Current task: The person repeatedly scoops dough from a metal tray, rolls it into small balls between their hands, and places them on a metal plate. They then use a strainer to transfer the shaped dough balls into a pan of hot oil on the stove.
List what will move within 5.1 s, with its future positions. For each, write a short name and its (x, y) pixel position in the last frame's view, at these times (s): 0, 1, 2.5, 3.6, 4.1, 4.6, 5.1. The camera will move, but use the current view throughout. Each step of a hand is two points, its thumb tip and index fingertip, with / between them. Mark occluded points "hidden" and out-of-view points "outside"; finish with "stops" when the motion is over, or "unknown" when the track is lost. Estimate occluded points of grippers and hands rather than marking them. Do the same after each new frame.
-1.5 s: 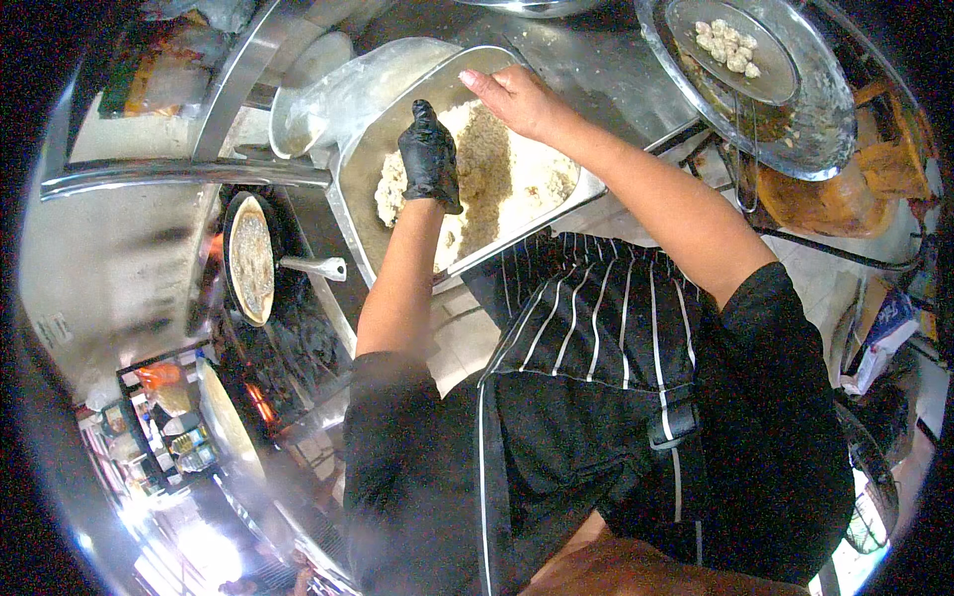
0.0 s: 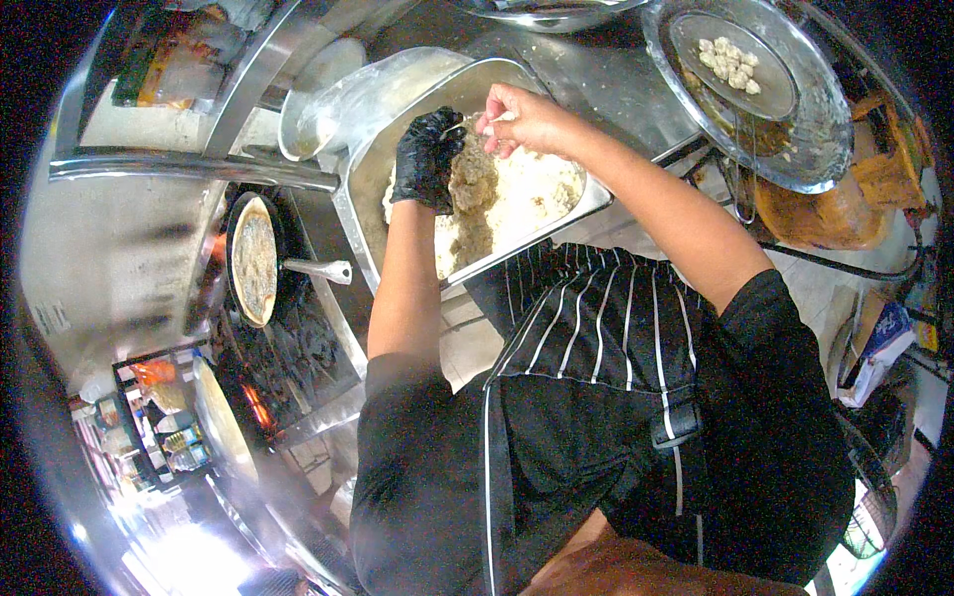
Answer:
left hand: (443, 120)/(447, 105) (421, 104)/(444, 125) (545, 191)/(537, 150) (419, 150)/(408, 118) (452, 160)/(443, 131) (452, 155)/(439, 125) (455, 157)/(444, 123)
right hand: (482, 128)/(486, 123) (526, 80)/(520, 116) (730, 77)/(711, 30) (481, 119)/(479, 119) (486, 81)/(509, 115) (478, 116)/(486, 124) (489, 77)/(491, 112)

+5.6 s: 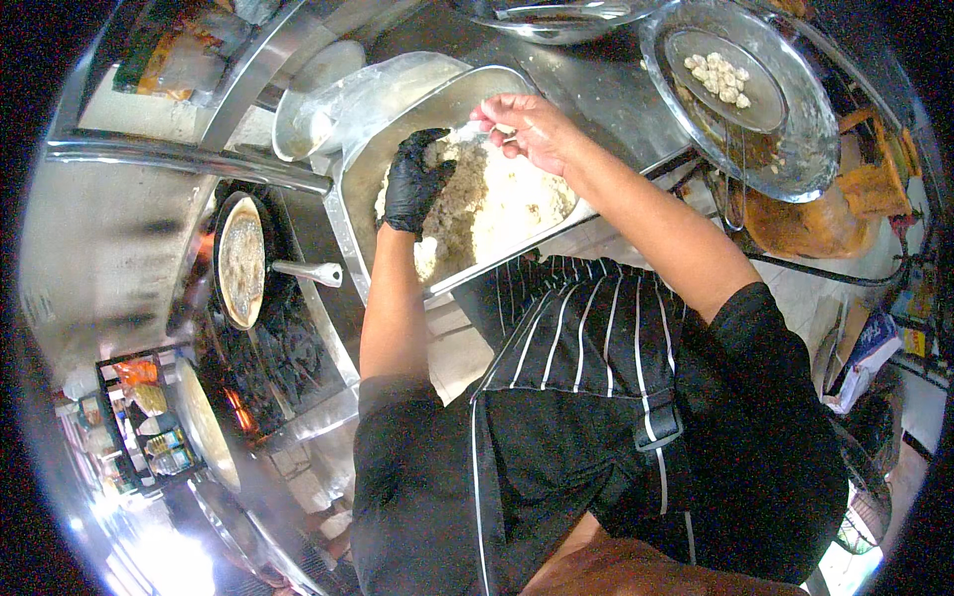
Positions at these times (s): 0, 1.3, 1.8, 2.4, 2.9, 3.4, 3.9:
left hand: (451, 167)/(444, 136) (453, 168)/(442, 134) (456, 164)/(446, 132) (450, 164)/(444, 132) (461, 158)/(450, 123) (473, 162)/(458, 121) (433, 157)/(430, 143)
right hand: (487, 94)/(478, 119) (477, 145)/(479, 140) (481, 108)/(488, 138) (528, 64)/(526, 90) (718, 25)/(720, 0) (470, 144)/(472, 139) (472, 127)/(476, 130)

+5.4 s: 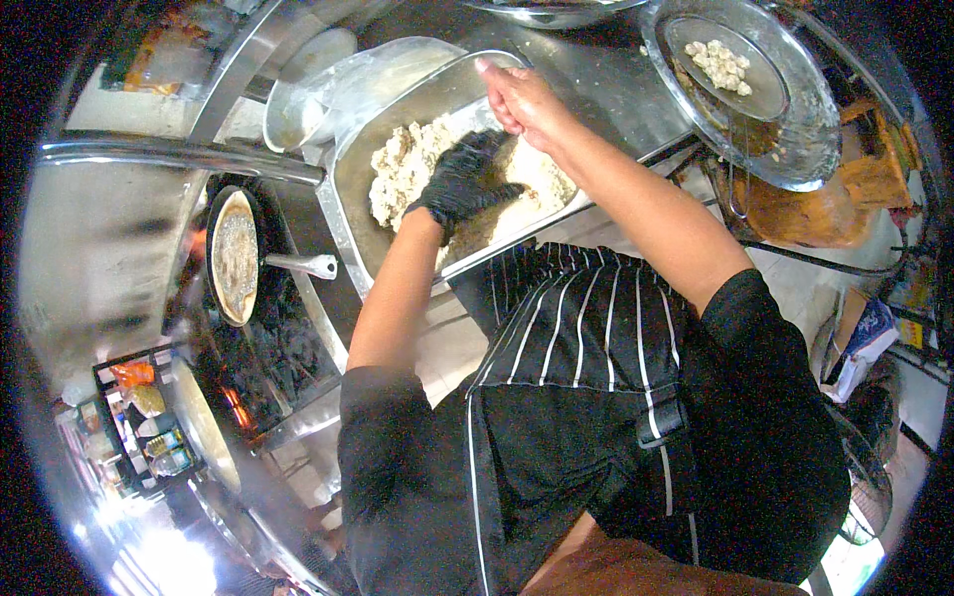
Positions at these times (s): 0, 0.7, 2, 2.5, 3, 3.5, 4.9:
left hand: (504, 177)/(498, 142) (552, 206)/(546, 161) (465, 131)/(463, 118) (469, 142)/(468, 129) (453, 136)/(454, 121) (488, 126)/(493, 106) (666, 18)/(659, 16)
right hand: (477, 72)/(493, 100) (466, 69)/(475, 102) (483, 58)/(497, 100) (513, 74)/(512, 74) (731, 29)/(743, 9) (574, 114)/(564, 93) (488, 127)/(477, 124)

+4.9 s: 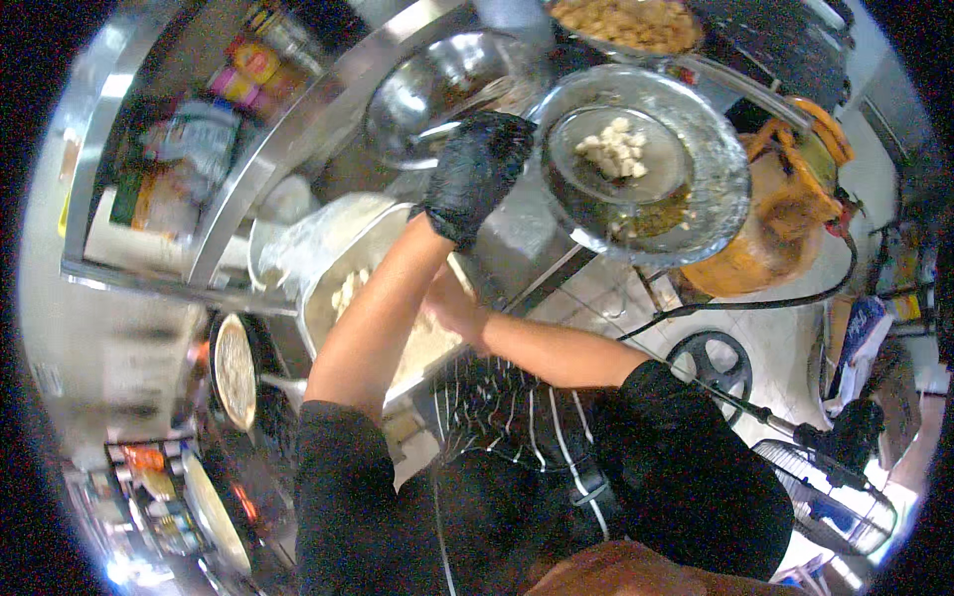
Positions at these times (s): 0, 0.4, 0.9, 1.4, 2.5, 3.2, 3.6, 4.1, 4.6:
wire mesh strainer: (619, 153) (619, 153) (627, 151) (441, 166) (311, 251) (369, 214) (307, 246) (250, 320) (207, 389)
bunch of pale floured dough balls: (614, 149) (614, 149) (626, 148) (458, 122) (316, 237) (429, 261) stops
left hand: (530, 142)/(529, 137) (619, 236)/(593, 214) (630, 199)/(639, 202) (355, 320)/(367, 280) (303, 361)/(300, 332) (359, 342)/(350, 315) (321, 368)/(311, 346) (276, 420)/(268, 407) (232, 427)/(226, 423)
right hand: (405, 272)/(401, 266) (399, 272)/(395, 271) (405, 244)/(415, 280) (419, 258)/(417, 265) (399, 337)/(386, 332) (434, 270)/(435, 265) (406, 302)/(405, 296) (412, 283)/(426, 276) (468, 256)/(466, 247)

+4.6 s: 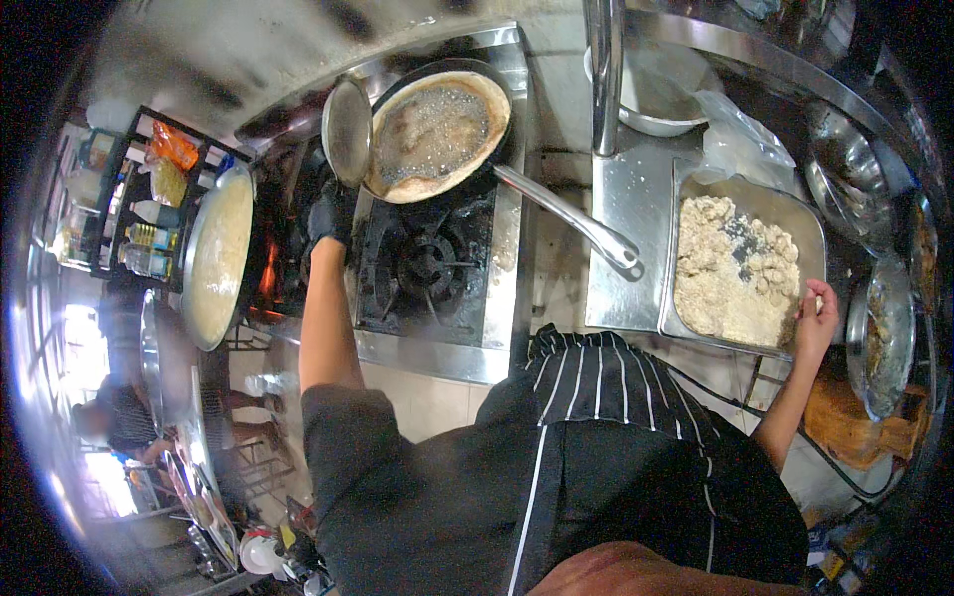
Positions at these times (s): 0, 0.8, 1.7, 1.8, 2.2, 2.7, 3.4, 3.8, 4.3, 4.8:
wire mesh strainer: (347, 131) (405, 103) (463, 121) (453, 119) (381, 97) (366, 137) (391, 130) (382, 128) (372, 127) (367, 133)
bunch of golden fried dough balls: hidden (428, 113) hidden hidden hidden hidden (402, 125) (395, 126) (392, 127) (407, 145)
left hand: (345, 196)/(337, 186) (390, 172)/(391, 159) (426, 197)/(424, 175) (414, 192)/(415, 174) (362, 163)/(361, 153) (371, 187)/(372, 176) (396, 191)/(400, 182) (387, 192)/(385, 180) (377, 198)/(374, 186) (367, 209)/(367, 198)
right hand: (807, 290)/(808, 282) (809, 307)/(810, 300) stops

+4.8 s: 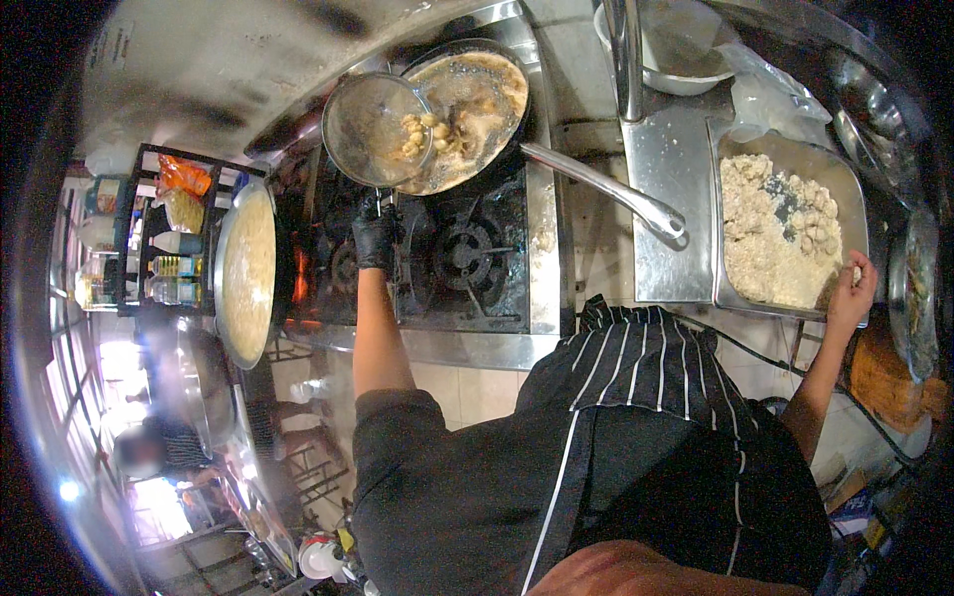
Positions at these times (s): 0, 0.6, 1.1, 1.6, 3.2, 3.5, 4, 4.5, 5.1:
wire mesh strainer: (379, 130) (387, 130) (379, 125) (376, 116) (428, 109) (403, 97) (364, 89) (349, 132) (617, 121)
bunch of golden fried dough balls: (422, 136) (417, 138) (391, 153) hidden (459, 106) (426, 103) hidden hidden hidden
left hand: (390, 207)/(389, 196) (393, 214)/(388, 197) (384, 210)/(380, 194) (376, 198)/(369, 180) (429, 177)/(432, 165) (406, 166)/(408, 154) (367, 156)/(364, 146) (352, 198)/(353, 182) (565, 290)/(560, 247)
right hand: (850, 266)/(854, 254) (850, 265)/(854, 254) (852, 265)/(856, 254) (855, 261)/(853, 255) (849, 263)/(850, 256) (849, 258)/(848, 252) (848, 259)/(849, 252) (846, 256)/(843, 248) (870, 277)/(851, 305)

